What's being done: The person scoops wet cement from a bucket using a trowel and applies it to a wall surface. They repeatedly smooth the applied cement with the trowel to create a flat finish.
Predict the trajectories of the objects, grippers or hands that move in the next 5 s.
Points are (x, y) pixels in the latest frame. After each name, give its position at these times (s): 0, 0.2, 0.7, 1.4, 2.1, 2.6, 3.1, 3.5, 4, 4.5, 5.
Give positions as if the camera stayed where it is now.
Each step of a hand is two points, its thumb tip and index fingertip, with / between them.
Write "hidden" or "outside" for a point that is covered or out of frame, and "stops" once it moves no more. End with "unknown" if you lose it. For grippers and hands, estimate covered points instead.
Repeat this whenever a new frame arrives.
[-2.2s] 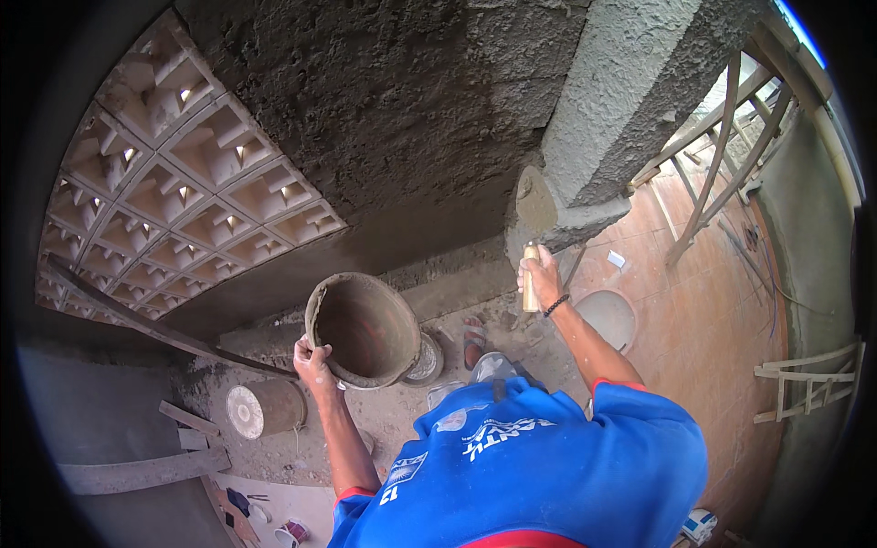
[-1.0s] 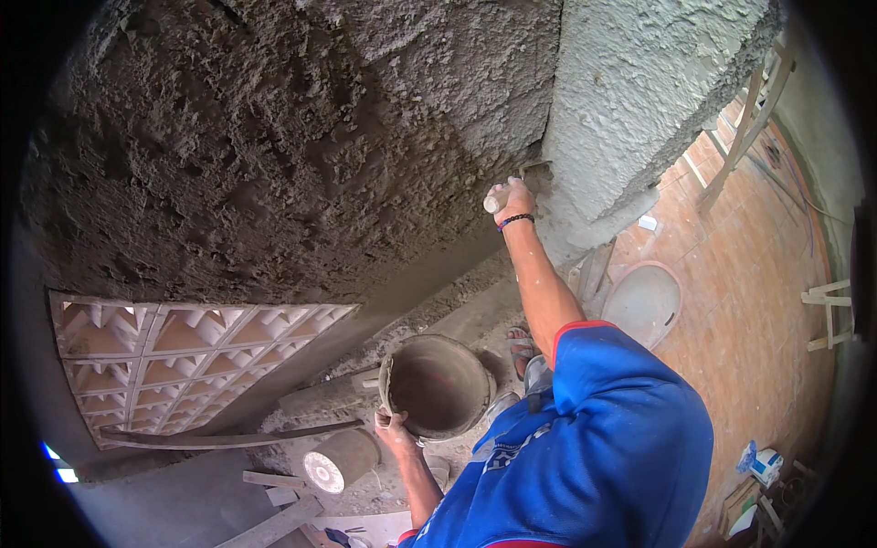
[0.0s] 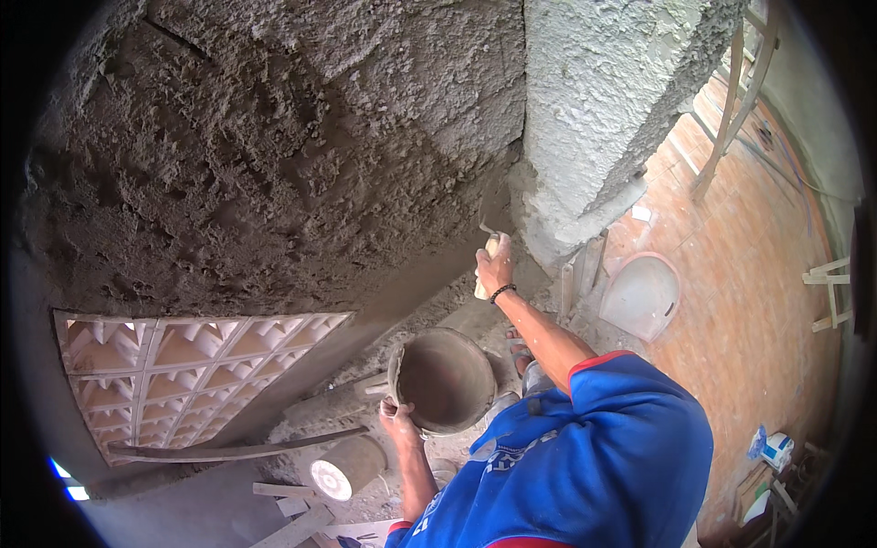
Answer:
wooden-handled trowel: (484, 226) (515, 200) (454, 263) (559, 360) (529, 387) (552, 377) (527, 402) (540, 389) (583, 379) (565, 385) (558, 386)
empty cement-stained bucket with reddish bottom: (444, 381) (440, 383) (420, 406) (440, 459) (459, 467) (463, 471) (488, 486) (472, 471) (456, 456) (463, 456) (466, 452)
left hand: (408, 408)/(401, 401) (409, 422)/(401, 413) (416, 432)/(409, 434) (450, 485)/(448, 487) (469, 483)/(474, 481) (478, 487)/(481, 487) (500, 501)/(502, 498) (478, 491)/(478, 486) (462, 477)/(463, 471) (472, 477)/(474, 474) (489, 473)/(485, 472)
right hand: (484, 247)/(498, 233) (502, 216)/(516, 209) (458, 292)/(468, 272) (564, 365)/(568, 347) (546, 397)/(546, 383) (561, 387)/(559, 370) (544, 409)/(550, 401) (559, 404)/(570, 394) (593, 395)/(605, 383) (579, 399)/(590, 389) (574, 399)/(579, 391)

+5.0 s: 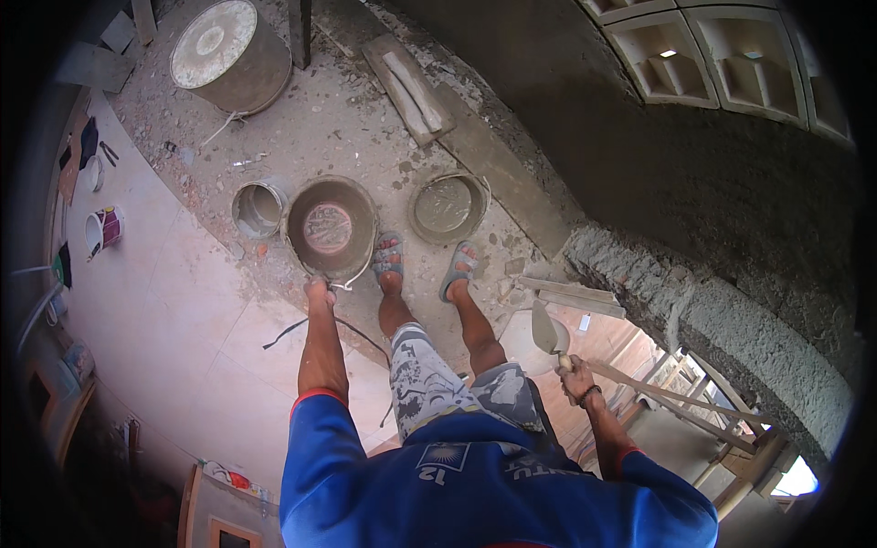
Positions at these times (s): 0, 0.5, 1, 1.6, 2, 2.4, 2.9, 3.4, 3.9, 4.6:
wooden-handled trowel: (554, 344) (493, 229) (462, 216) (462, 226) (496, 225) (517, 222) (636, 315) (635, 339) (654, 353) (642, 346)
empty cement-stained bucket with reddish bottom: (330, 227) (324, 176) (333, 177) stops
white bucket of wet cement: (447, 208) (447, 208) (447, 208) (450, 211) (447, 214) (457, 243) (559, 315) (635, 325) (667, 345) (678, 343)
left hand: (321, 278)/(316, 269) (327, 222)/(327, 215) (374, 210)/(353, 198) (427, 192)/(425, 183) (418, 220)/(417, 212) (418, 258)/(419, 247) (489, 326)/(488, 322) (565, 319)/(566, 310) (614, 340)/(618, 323) (630, 340)/(634, 321)
right hand: (555, 370)/(560, 369) (500, 261)/(504, 247) (475, 241)/(476, 239) (474, 252)/(474, 246) (487, 239)/(491, 238) (498, 246)/(505, 245) (631, 366)/(637, 345) (635, 373)/(633, 364) (660, 379)/(660, 368) (647, 372)/(651, 356)

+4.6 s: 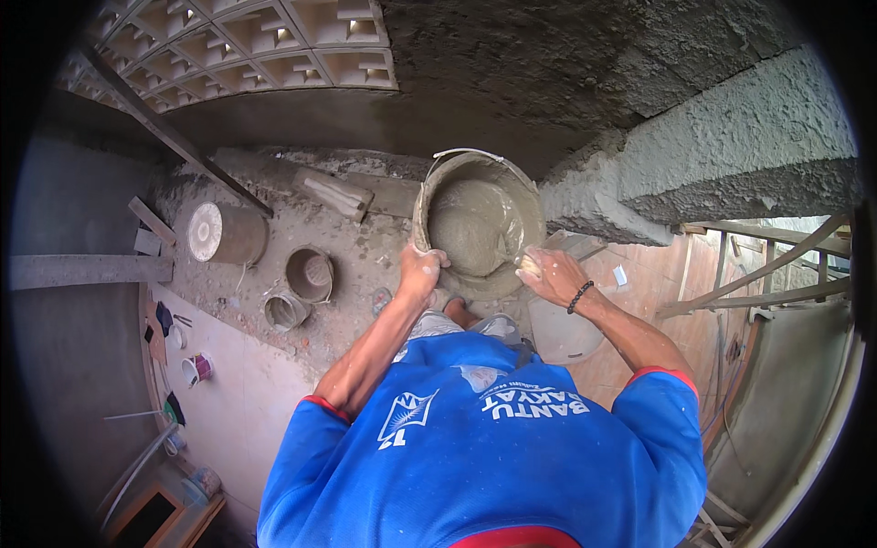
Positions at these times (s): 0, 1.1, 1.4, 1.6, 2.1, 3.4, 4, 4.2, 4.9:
wooden-handled trowel: (493, 252) (587, 67) (541, 197) (501, 220) (482, 245) (485, 236) (460, 242) (457, 172) (463, 191)
white bucket of wet cement: (477, 225) (438, 272) (445, 259) (460, 238) (445, 244) (452, 222) (424, 258) (418, 280) (428, 229)
left hand: (443, 255)/(443, 239) (417, 308)/(417, 300) (425, 299)/(423, 288) (436, 277)/(431, 260) (424, 281)/(417, 262) (439, 267)/(422, 245) (419, 301)/(407, 287) (415, 318)/(404, 309) (427, 264)/(404, 249)
right hand: (522, 272)/(530, 256) (612, 93)/(614, 80) (588, 203)/(581, 182) (537, 238)/(530, 220) (528, 257)/(521, 234) (526, 236)/(515, 219) (509, 227)/(497, 203) (494, 154)/(493, 145) (498, 181)/(484, 176)

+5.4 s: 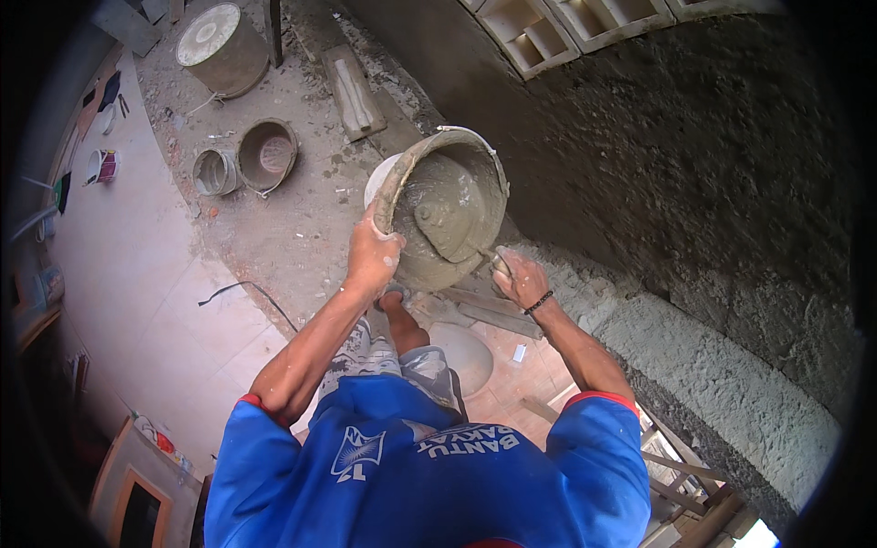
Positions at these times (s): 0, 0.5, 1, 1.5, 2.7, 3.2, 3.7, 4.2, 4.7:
wooden-handled trowel: (463, 240) (479, 224) (602, 173) (488, 255) (744, 154) (508, 236) (506, 252) (620, 180) (581, 240)
white bucket of wet cement: (440, 210) (367, 214) (376, 247) (453, 228) (393, 232) (450, 231) (469, 215) (417, 217) (432, 226)
left hand: (400, 239)/(391, 198) (339, 253)/(332, 224) (348, 280)/(340, 248) (408, 260)/(405, 218) (355, 265)/(351, 223) (402, 255)/(405, 204) (414, 239)/(423, 181) (368, 246)/(372, 195) (383, 248)/(386, 196)
right hand: (499, 275)/(501, 252) (526, 238)/(530, 216) (617, 214)/(630, 195) (520, 277)/(515, 255) (750, 202)/(756, 185) (536, 277)/(536, 261) (536, 300)/(545, 277) (686, 226)/(677, 204) (629, 297)/(634, 264)

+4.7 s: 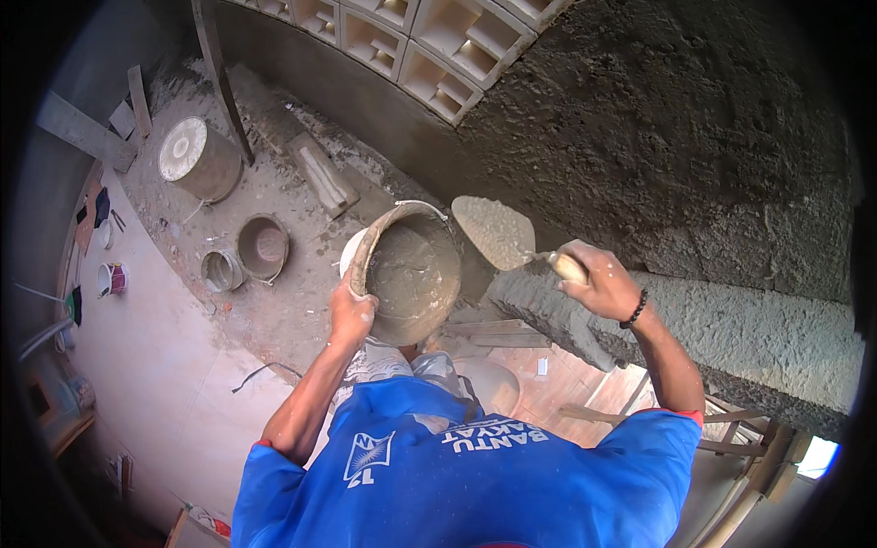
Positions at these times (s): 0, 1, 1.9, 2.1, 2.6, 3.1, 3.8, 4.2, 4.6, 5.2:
wooden-handled trowel: (515, 247) (497, 301) (524, 289) (517, 312) (512, 319) (645, 199) (493, 364) (463, 390) (509, 402) (704, 257)
white bucket of wet cement: (404, 274) (447, 283) (464, 303) (488, 302) (482, 309) (449, 321) (467, 368) (450, 395) (450, 374) (453, 349)
left hand: (371, 301)/(362, 260) (410, 319)/(404, 276) (429, 332)/(422, 291) (452, 329)/(447, 284) (447, 337)/(442, 294) (417, 353)/(406, 313) (431, 389)/(430, 349) (415, 414)/(414, 379) (413, 401)/(412, 364) (417, 380)/(416, 345)
right hand: (571, 278)/(568, 250) (545, 332)/(546, 304) (563, 307)/(557, 288) (539, 320)/(532, 303) (551, 342)/(548, 319) (669, 238)/(674, 217) (515, 377)/(517, 363) (494, 411)/(498, 393) (548, 426)/(556, 400) (708, 295)/(717, 273)

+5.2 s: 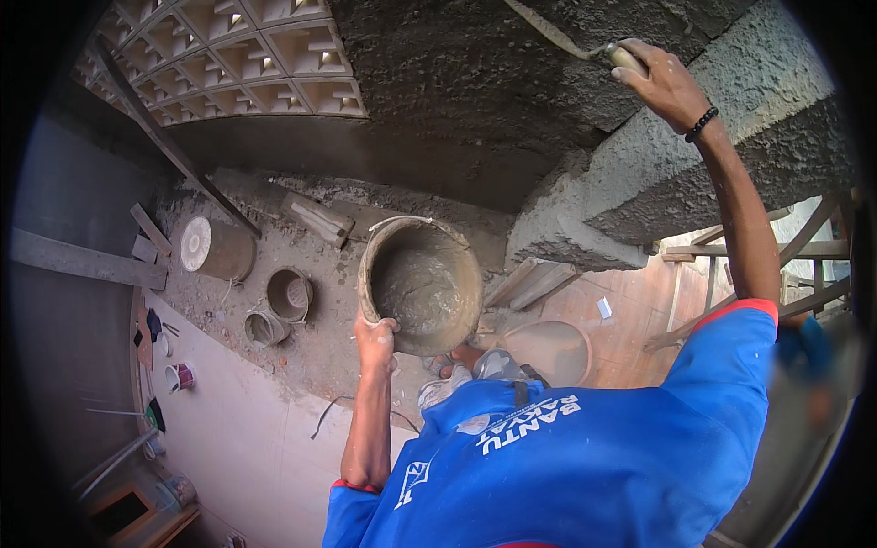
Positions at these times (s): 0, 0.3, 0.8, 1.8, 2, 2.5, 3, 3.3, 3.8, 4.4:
wooden-handled trowel: (575, 48) (505, 247) (475, 298) (502, 228) (556, 119) (495, 247) (477, 273) (485, 252) (585, 73) (500, 210)
white bucket of wet cement: (421, 285) (438, 270) (451, 269) (429, 296) (430, 308) (456, 283) (459, 255) (441, 247) (434, 258) (458, 247)
left hand: (394, 326)/(385, 294) (402, 306)/(399, 276) (409, 291)/(414, 260) (406, 328)/(399, 307) (408, 340)/(400, 317) (430, 313)/(420, 280) (427, 288)/(419, 250) (411, 284)/(402, 248) (404, 296)/(393, 262) (425, 273)/(404, 231)
right hand: (615, 76)/(614, 55) (541, 251)/(534, 242) (499, 320)/(495, 299) (538, 219)/(539, 207) (578, 143)/(582, 126) (526, 260)/(521, 251) (512, 289)/(507, 267) (536, 272)/(532, 249) (621, 98)/(625, 90) (528, 217)/(524, 209)

